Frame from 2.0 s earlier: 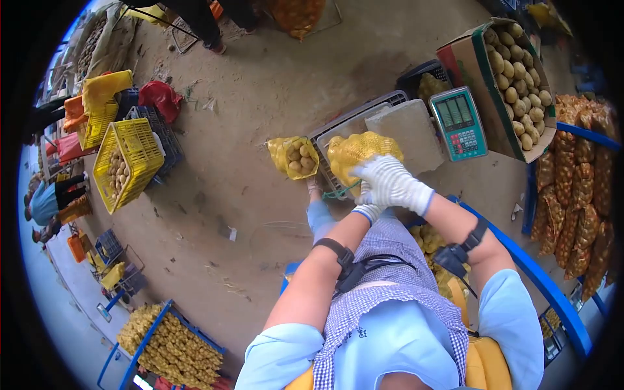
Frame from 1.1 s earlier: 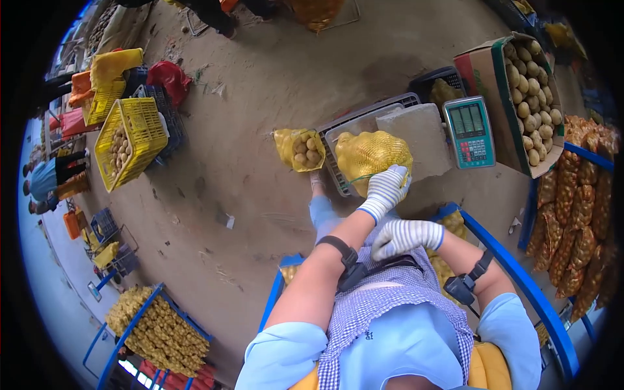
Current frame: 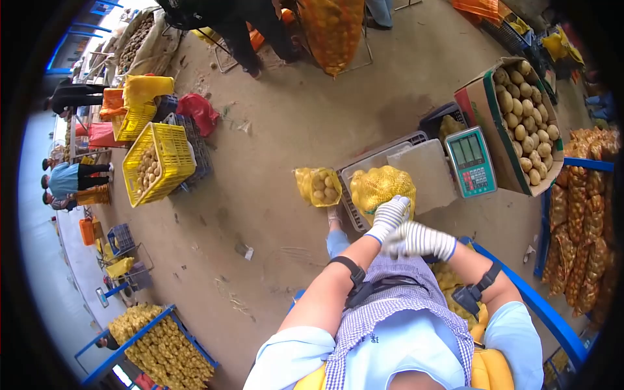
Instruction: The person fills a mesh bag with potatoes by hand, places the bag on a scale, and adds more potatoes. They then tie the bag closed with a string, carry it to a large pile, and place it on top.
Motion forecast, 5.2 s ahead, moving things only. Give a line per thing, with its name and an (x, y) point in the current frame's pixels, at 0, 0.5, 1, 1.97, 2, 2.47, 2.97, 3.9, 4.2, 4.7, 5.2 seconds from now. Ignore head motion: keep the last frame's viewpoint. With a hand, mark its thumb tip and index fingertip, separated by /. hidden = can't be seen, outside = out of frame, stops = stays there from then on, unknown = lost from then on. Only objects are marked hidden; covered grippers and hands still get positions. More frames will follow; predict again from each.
yellow mesh bag of potatoes: (382, 191) (381, 193) (389, 194) (394, 197) (394, 197) (396, 198) (398, 198) (381, 205) (378, 216) (397, 339) outside
left hand: (407, 213)/(405, 206) (396, 201)/(389, 195) (396, 221)/(405, 204) (403, 201)/(396, 193) (403, 201)/(396, 193) (404, 205)/(397, 191) (404, 193)/(401, 188) (381, 218)/(378, 198) (306, 226)/(301, 222) (333, 231)/(332, 231) (406, 330)/(408, 324)
right hand: (391, 253)/(384, 249) (381, 190)/(383, 190) (408, 198)/(406, 202) (404, 200)/(405, 189) (404, 198)/(406, 187) (406, 200)/(417, 180) (409, 195)/(413, 183) (389, 195)/(388, 200) (382, 219)/(378, 224) (398, 341)/(388, 338) outside

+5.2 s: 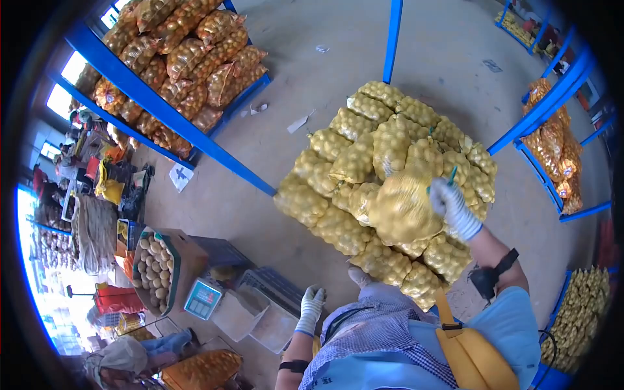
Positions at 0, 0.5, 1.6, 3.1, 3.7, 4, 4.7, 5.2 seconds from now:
yellow mesh bag of potatoes: (405, 208) (425, 173) hidden hidden hidden hidden hidden hidden
yellow mesh bag of potatoes: (304, 354) (304, 354) (304, 354) (258, 383) (246, 361) (244, 367) (241, 355) (249, 354)
left hand: (321, 290)/(319, 286) (309, 329)/(309, 329) (324, 384)/(327, 386) outside (231, 380)/(237, 377) (223, 379)/(228, 375) (222, 370)/(229, 367) (242, 368)/(248, 370)
right hand: (435, 179)/(442, 196) (428, 170)/(438, 152) (310, 360)/(321, 352) (261, 380)/(268, 379) (247, 374)/(254, 374) (236, 367)/(244, 370) (237, 355)/(244, 357) (228, 354)/(220, 338)

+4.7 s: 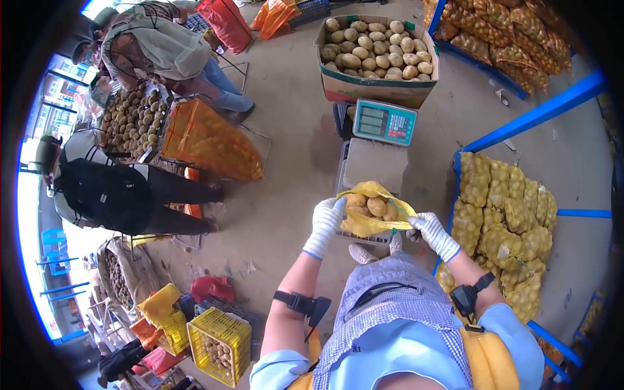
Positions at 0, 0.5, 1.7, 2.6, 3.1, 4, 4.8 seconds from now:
yellow mesh bag of potatoes: (371, 211) (370, 211) (359, 211) stops
handful of potatoes: hidden hidden (390, 76) (376, 125) (361, 206) hidden hidden
left hand: (343, 198)/(346, 204) (345, 217)/(339, 223) (356, 232)/(355, 234) (348, 232)/(344, 239) (353, 230)/(354, 232) (347, 232)/(342, 235) (349, 230)/(345, 234)
right hand: (410, 219)/(407, 227) (393, 203)/(400, 180) (399, 79)/(385, 74) (374, 114)/(365, 131) (380, 212)/(367, 207) (409, 77)/(401, 68) (354, 46)/(356, 37)

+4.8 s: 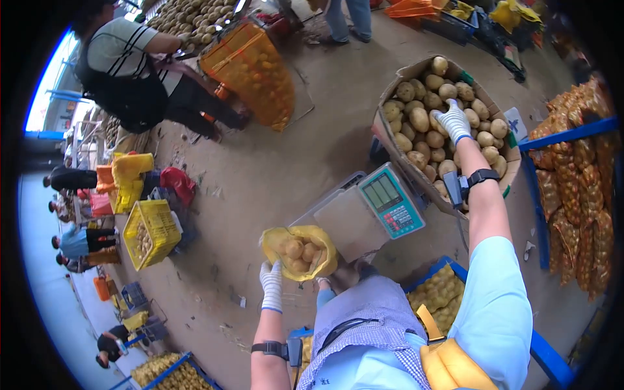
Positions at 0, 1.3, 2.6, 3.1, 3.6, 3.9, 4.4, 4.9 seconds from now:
yellow mesh bag of potatoes: (299, 253) (296, 257) (292, 261) (292, 261) (292, 261) (292, 261) (294, 255) (286, 259)
handful of potatoes: (441, 120) (294, 268) hidden hidden hidden hidden hidden hidden
white paper label: hidden hidden hidden hidden hidden (283, 318) (275, 277) (282, 266)
left hand: (277, 260)/(274, 258) (283, 266)/(287, 263) (266, 278)/(272, 279) (285, 310)/(288, 306) (284, 305)/(288, 301) (281, 307)/(285, 304) (284, 259)/(284, 257) (278, 273)/(282, 269)
right hand: (435, 112)/(449, 103) (301, 272)/(299, 256) (407, 250)/(395, 240) (287, 332)/(285, 323) (292, 323)/(299, 319) (279, 327)/(288, 321) (277, 264)/(276, 258) (281, 269)/(281, 263)

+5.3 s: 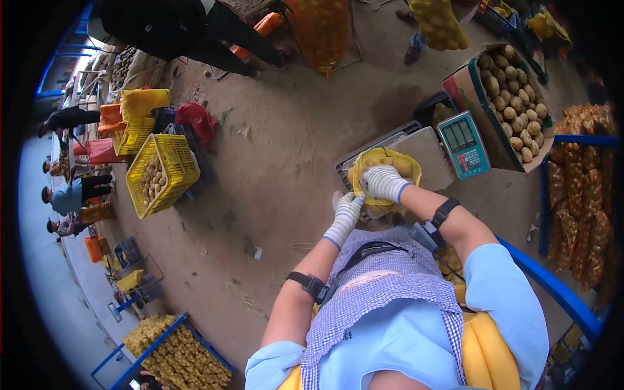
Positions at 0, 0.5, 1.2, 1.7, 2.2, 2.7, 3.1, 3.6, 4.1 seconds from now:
yellow mesh bag of potatoes: (384, 176) (396, 185) (431, 237) (400, 207) (394, 188) (408, 190) (402, 191) (412, 191) (413, 194)
green string: hidden hidden hidden (428, 244) (399, 233) (413, 231) (420, 230) (457, 225) (450, 231)
left hand: (364, 195)/(365, 195) (408, 224)/(402, 225) (463, 271)/(451, 289) (391, 226)/(381, 187) (401, 202)/(396, 179) (412, 207)/(411, 186) (398, 197)/(396, 183) (400, 201)/(401, 195) (402, 203)/(399, 198)
right hand: (372, 183)/(370, 177) (427, 212)/(426, 196) (447, 263)/(429, 252) (422, 259)/(421, 272) (402, 273)/(398, 272) (403, 268)/(401, 261) (424, 266)/(419, 266) (472, 242)/(463, 242) (466, 248)/(456, 248)

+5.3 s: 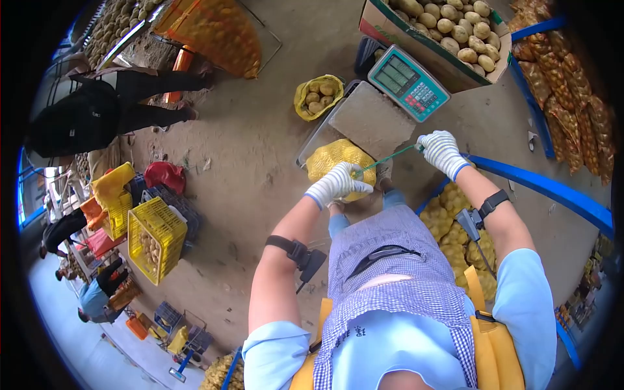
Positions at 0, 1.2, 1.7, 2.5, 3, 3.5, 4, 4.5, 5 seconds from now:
yellow mesh bag of potatoes: (340, 169) (339, 163) (328, 170) (329, 169) (328, 167) (330, 166) (326, 170) (330, 171) (331, 175)
green string: (387, 158) hidden hidden hidden (327, 189) hidden hidden hidden hidden
left hand: (367, 191)/(360, 179) (366, 169)/(362, 164) (360, 161)/(353, 160) (365, 173)/(360, 170) (354, 163)/(348, 160) (355, 166)/(359, 164) (337, 176)/(339, 166) (362, 190)/(354, 174) (350, 176)/(351, 171)
right hand: (424, 152)/(421, 150) (307, 187)/(306, 181) (335, 232)/(328, 223) (310, 165)/(314, 168) (323, 219)/(315, 209) (319, 194)/(318, 187) (360, 162)/(360, 167) (361, 182)/(362, 162) (349, 176)/(354, 166)

